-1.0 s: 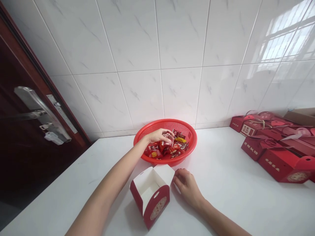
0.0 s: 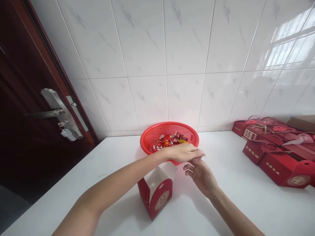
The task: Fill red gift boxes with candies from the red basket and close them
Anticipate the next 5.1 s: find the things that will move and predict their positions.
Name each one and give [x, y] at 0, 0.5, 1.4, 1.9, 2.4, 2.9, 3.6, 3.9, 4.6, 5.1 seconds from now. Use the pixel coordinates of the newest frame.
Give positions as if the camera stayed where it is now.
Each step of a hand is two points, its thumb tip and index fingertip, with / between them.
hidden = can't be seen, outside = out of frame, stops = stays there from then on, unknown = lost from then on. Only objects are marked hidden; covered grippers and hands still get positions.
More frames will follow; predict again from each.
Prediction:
red-and-white candy packets: [190, 155] [192, 161] [184, 168] [185, 171] [184, 169] [184, 167] [183, 168] [183, 168] [164, 152] [165, 161]
red-and-gold candy packet: hidden hidden [169, 144] [169, 144] [169, 144] [168, 147] [170, 140] [165, 137] [155, 143] [149, 158]
left hand: [206, 153]/[203, 160] [198, 144]/[200, 148] [160, 152]/[164, 142] [164, 139]/[164, 131] [160, 142]/[161, 131] [170, 146]/[168, 145] [170, 137]/[166, 138] [164, 133]/[160, 131] [160, 141]/[156, 130] [152, 173]/[147, 179]
right hand: [193, 158]/[190, 158] [194, 156]/[189, 159] [180, 167]/[180, 172] [182, 166]/[180, 167] [187, 177]/[181, 164] [185, 175]/[180, 163] [183, 168]/[181, 170] [185, 168]/[182, 170] [166, 150]/[160, 147] [164, 161]/[167, 162]

